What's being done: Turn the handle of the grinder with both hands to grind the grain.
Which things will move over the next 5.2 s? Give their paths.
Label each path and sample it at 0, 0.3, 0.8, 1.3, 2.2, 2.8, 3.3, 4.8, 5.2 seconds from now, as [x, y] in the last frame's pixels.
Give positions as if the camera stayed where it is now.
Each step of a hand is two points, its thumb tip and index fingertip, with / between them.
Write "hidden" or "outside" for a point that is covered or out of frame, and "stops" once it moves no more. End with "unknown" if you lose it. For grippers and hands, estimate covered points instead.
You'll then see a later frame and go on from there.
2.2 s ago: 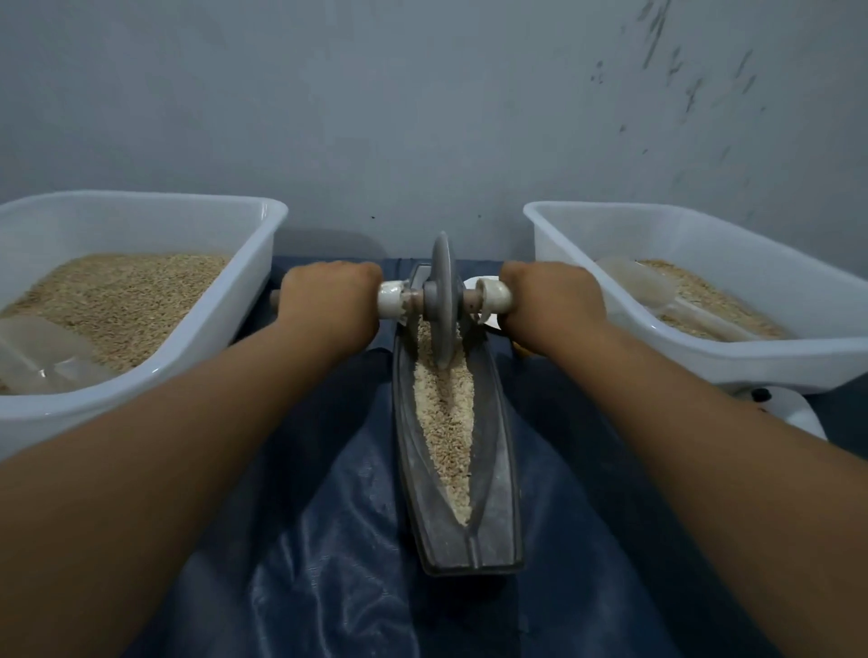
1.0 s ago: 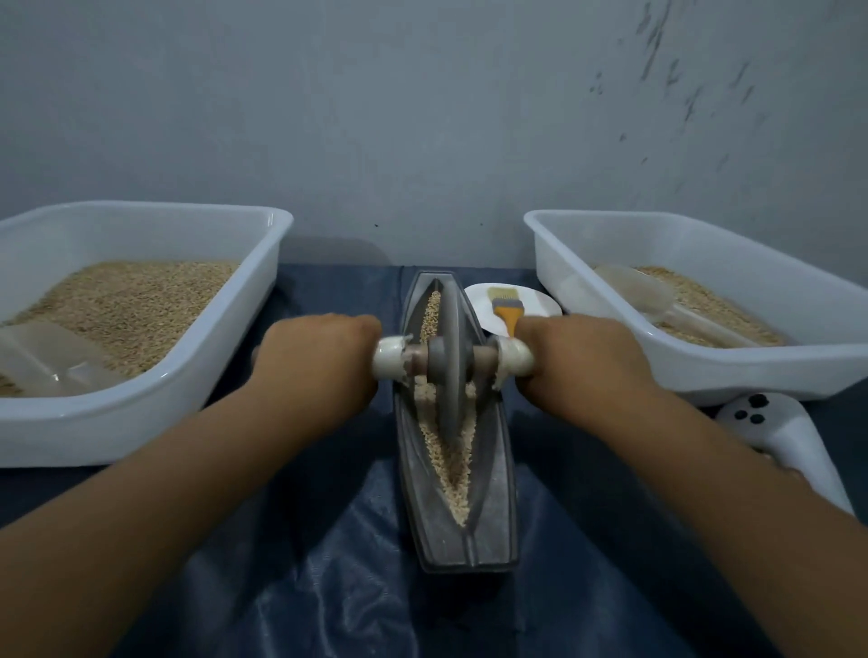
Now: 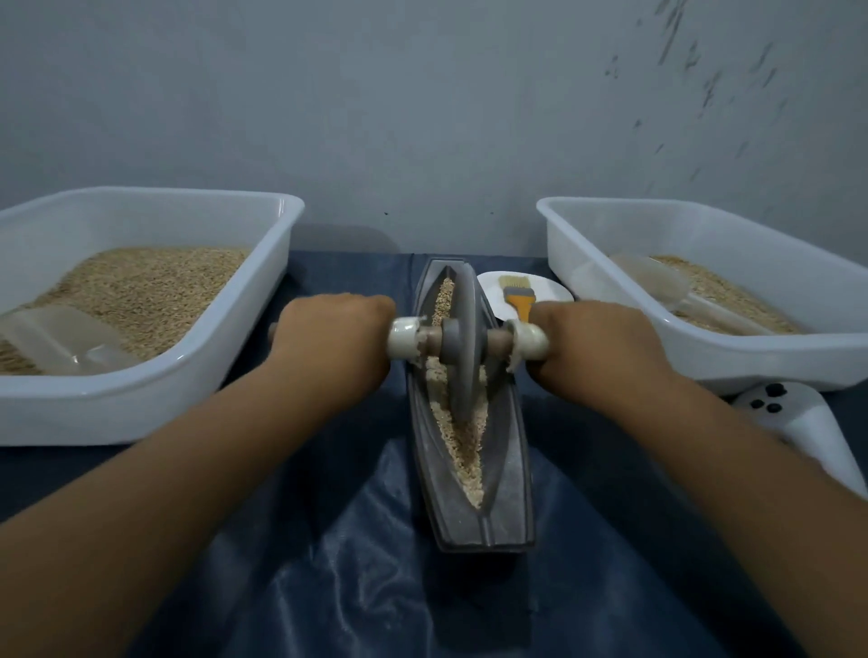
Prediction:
metal grinding wheel with wooden handle: [465, 341] [491, 399] [459, 295] [476, 390] [473, 380] [460, 297] [477, 388] [455, 289] [482, 384]
left hand: [383, 347]/[382, 337] [361, 401]/[357, 386] [383, 300]/[383, 289] [360, 403]/[355, 391] [367, 388]/[358, 381] [378, 297]/[378, 291] [357, 404]/[353, 389] [377, 290]/[379, 284] [364, 391]/[361, 381]
right hand: [540, 351]/[547, 344] [579, 422]/[598, 410] [533, 310]/[533, 299] [578, 400]/[597, 392] [570, 397]/[586, 385] [526, 312]/[533, 299] [580, 403]/[594, 392] [537, 298]/[536, 288] [576, 400]/[592, 390]

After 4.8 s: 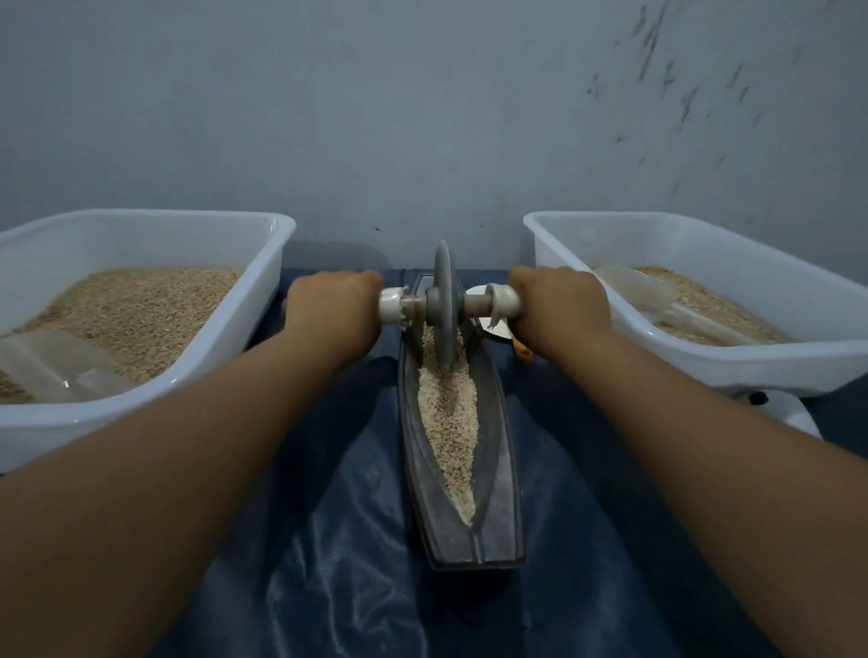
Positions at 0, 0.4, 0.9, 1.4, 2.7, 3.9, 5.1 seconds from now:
metal grinding wheel with wooden handle: [445, 305] [471, 401] [453, 315] [465, 400] [448, 362] [452, 316] [451, 309]
left hand: [367, 308]/[370, 302] [355, 411]/[352, 401] [375, 315]/[374, 307] [353, 423]/[346, 406] [357, 368]/[354, 363] [368, 319]/[367, 310] [365, 309]/[366, 302]
right hand: [525, 313]/[523, 303] [564, 414]/[579, 404] [523, 334]/[520, 319] [557, 407]/[572, 396] [538, 368]/[540, 360] [526, 342]/[527, 324] [527, 331]/[526, 320]

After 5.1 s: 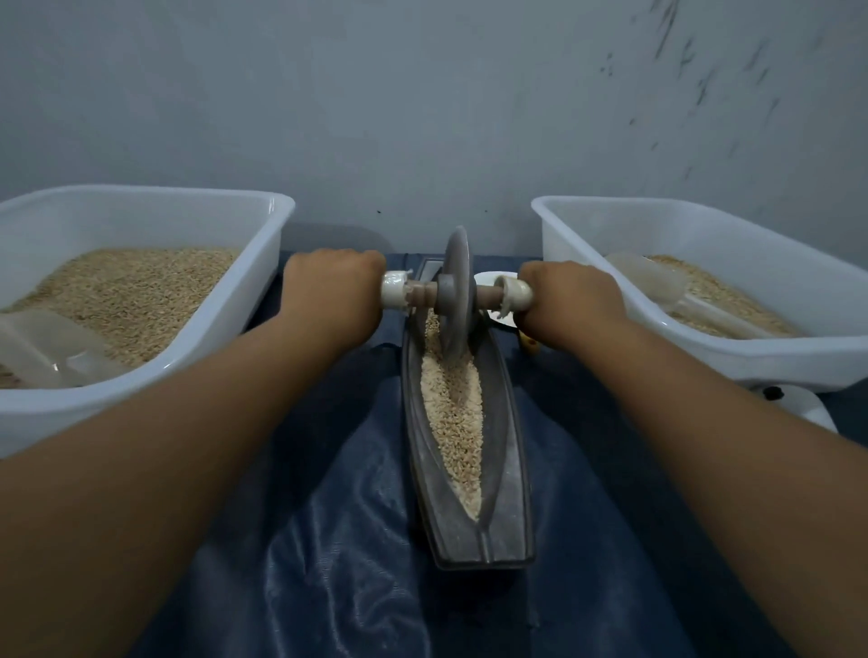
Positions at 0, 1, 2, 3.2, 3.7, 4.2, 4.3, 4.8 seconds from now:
metal grinding wheel with wooden handle: [457, 294] [451, 297] [455, 300] [461, 311] [471, 384] [461, 307] [462, 325] [463, 359]
left hand: [368, 293]/[368, 286] [364, 302]/[362, 292] [372, 294]/[369, 289] [376, 313]/[377, 302] [360, 385]/[354, 377] [375, 309]/[377, 300] [381, 327]/[378, 317] [368, 360]/[363, 353]
right hand: [534, 319]/[534, 307] [529, 309]/[529, 301] [518, 315]/[520, 304] [524, 323]/[520, 315] [551, 398]/[569, 387] [519, 317]/[521, 310] [525, 339]/[527, 329] [541, 371]/[548, 362]

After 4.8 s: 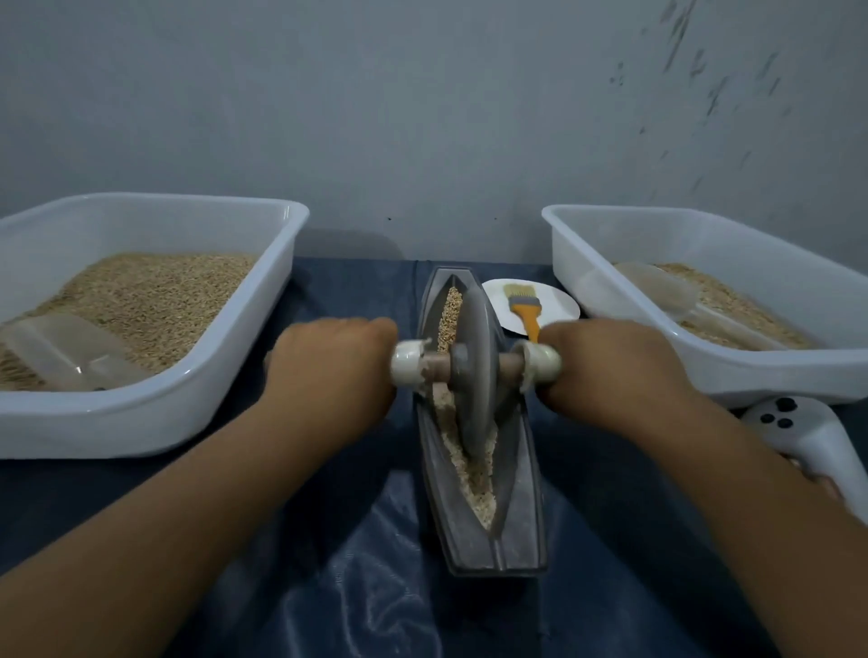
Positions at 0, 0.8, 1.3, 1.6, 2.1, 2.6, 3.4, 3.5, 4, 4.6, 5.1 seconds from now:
metal grinding wheel with wooden handle: [475, 368] [493, 401] [470, 304] [477, 372] [467, 323] [477, 379] [466, 320] [469, 347] [471, 364] [478, 366] [462, 334]
left hand: [381, 367]/[377, 360] [369, 413]/[370, 395] [387, 298]/[389, 293] [387, 371]/[382, 364] [388, 325]/[385, 315] [384, 383]/[375, 374] [386, 324]/[385, 314] [384, 350]/[380, 342] [378, 369]/[372, 359] [381, 363]/[378, 356] [380, 341]/[377, 334]
right hand: [552, 380]/[559, 372] [569, 425]/[593, 414] [519, 315]/[533, 305] [557, 388]/[567, 381] [532, 330]/[535, 323] [552, 387]/[571, 381] [535, 329]/[533, 319] [547, 354]/[551, 347] [550, 371]/[558, 361] [555, 384]/[569, 378] [544, 345]/[547, 336]

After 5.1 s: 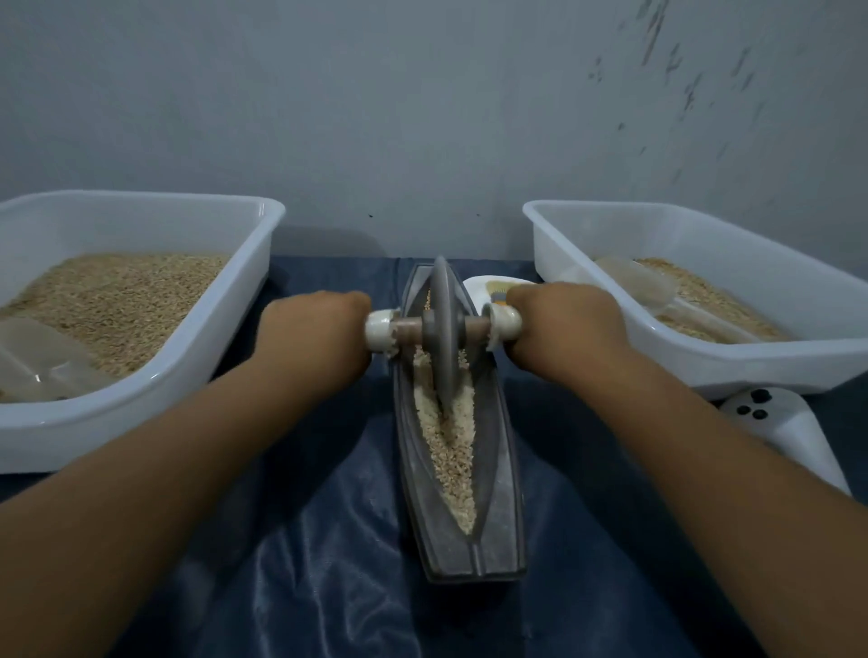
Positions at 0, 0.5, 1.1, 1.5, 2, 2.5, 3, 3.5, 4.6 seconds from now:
metal grinding wheel with wooden handle: [443, 331] [458, 363] [446, 307] [455, 348] [446, 357] [460, 331] [458, 378] [446, 306] [450, 310]
left hand: [360, 340]/[356, 332] [360, 365]/[357, 355] [367, 310]/[362, 300] [365, 344]/[358, 337] [358, 368]/[349, 360] [371, 330]/[368, 320] [353, 384]/[344, 372] [364, 310]/[361, 300] [368, 315]/[367, 303]
right hand: [526, 340]/[529, 331] [532, 375]/[545, 367] [519, 326]/[521, 313] [532, 366]/[539, 356] [532, 358]/[537, 351] [521, 345]/[523, 340] [532, 387]/[550, 379] [518, 317]/[524, 310] [519, 330]/[523, 317]

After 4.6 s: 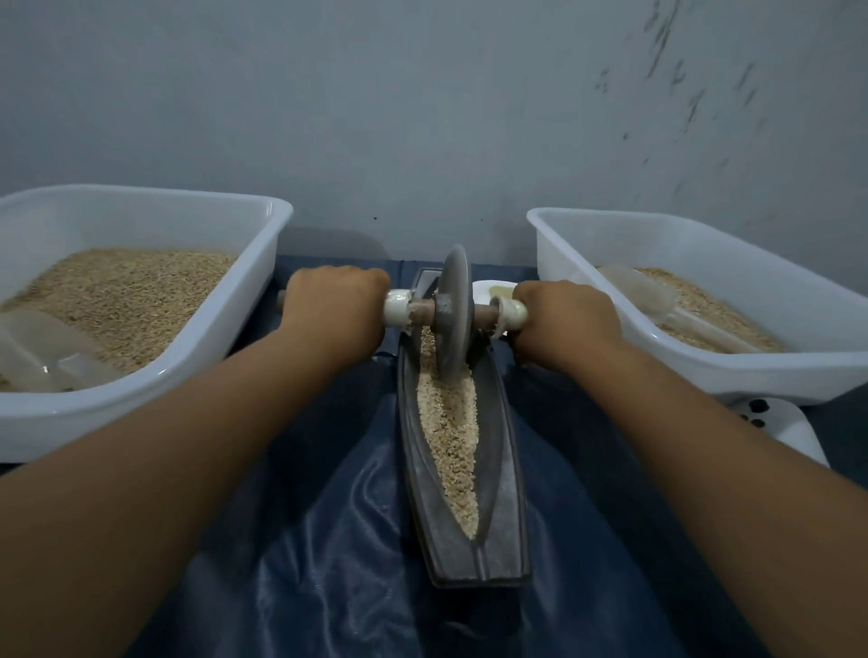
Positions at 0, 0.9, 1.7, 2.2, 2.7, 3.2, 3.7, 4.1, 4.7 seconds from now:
metal grinding wheel with wooden handle: [454, 313] [462, 323] [454, 338] [462, 380] [449, 344] [460, 374] [451, 351] [457, 372] [442, 336]
left hand: [373, 316]/[373, 304] [374, 327]/[374, 310] [371, 340]/[371, 329] [365, 376]/[361, 370] [367, 350]/[364, 344] [366, 367]/[360, 360] [365, 351]/[361, 345] [363, 368]/[359, 362] [366, 343]/[358, 336]
right hand: [522, 335]/[526, 323] [523, 346]/[524, 329] [528, 347]/[535, 342] [546, 395]/[561, 391] [529, 348]/[529, 340] [543, 390]/[558, 382] [533, 359]/[539, 351] [545, 387]/[558, 379] [533, 342]/[528, 329]

